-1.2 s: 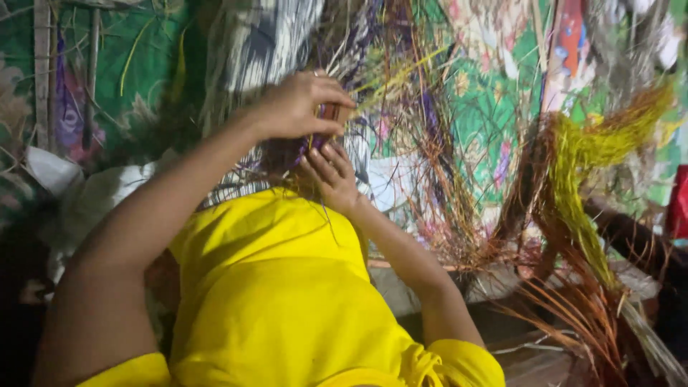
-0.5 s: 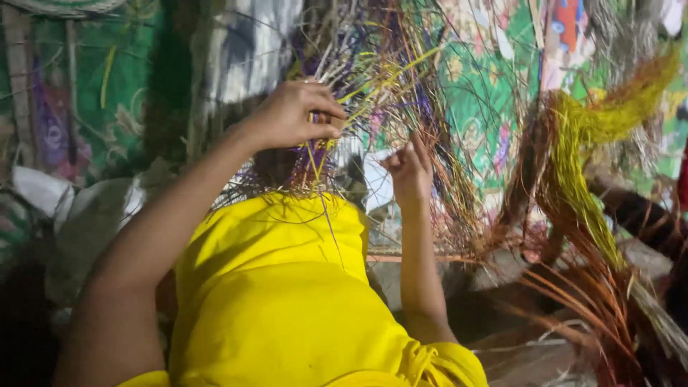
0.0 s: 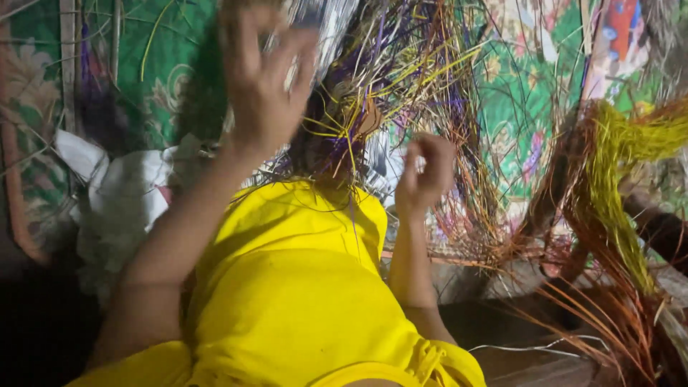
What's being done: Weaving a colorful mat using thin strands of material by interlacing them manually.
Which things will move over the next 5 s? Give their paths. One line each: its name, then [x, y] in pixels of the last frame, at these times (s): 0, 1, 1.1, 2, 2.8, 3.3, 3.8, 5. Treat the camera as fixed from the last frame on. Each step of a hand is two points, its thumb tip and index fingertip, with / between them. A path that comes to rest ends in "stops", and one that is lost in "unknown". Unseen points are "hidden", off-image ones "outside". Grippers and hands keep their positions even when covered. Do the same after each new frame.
partly woven mat of purple and yellow strands: [349, 113] [362, 111] [363, 110] [368, 114] [372, 109] [363, 109] [369, 103] [361, 108]
left hand: [320, 50]/[315, 45] [339, 163]/[359, 147] [341, 164]/[363, 148] [355, 160]/[370, 141] [373, 133]/[375, 133] [358, 116]/[368, 114] [358, 109]/[361, 105] [357, 112]/[360, 100]
right hand: [410, 144]/[416, 138] [374, 112]/[372, 106] [380, 111]/[377, 106] [408, 121]/[404, 123] [396, 122]/[390, 124] [384, 107]/[400, 83] [379, 126]/[385, 114] [389, 129]/[384, 132]

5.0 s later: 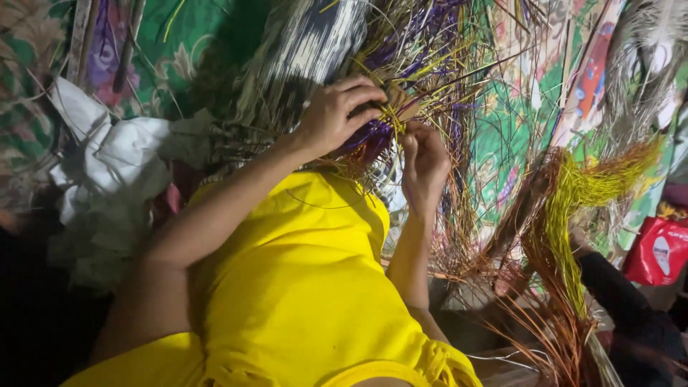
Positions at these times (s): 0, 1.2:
left hand: [379, 112]/[385, 101] [356, 118]/[365, 115]
right hand: [411, 134]/[404, 137] [387, 130]/[385, 133]

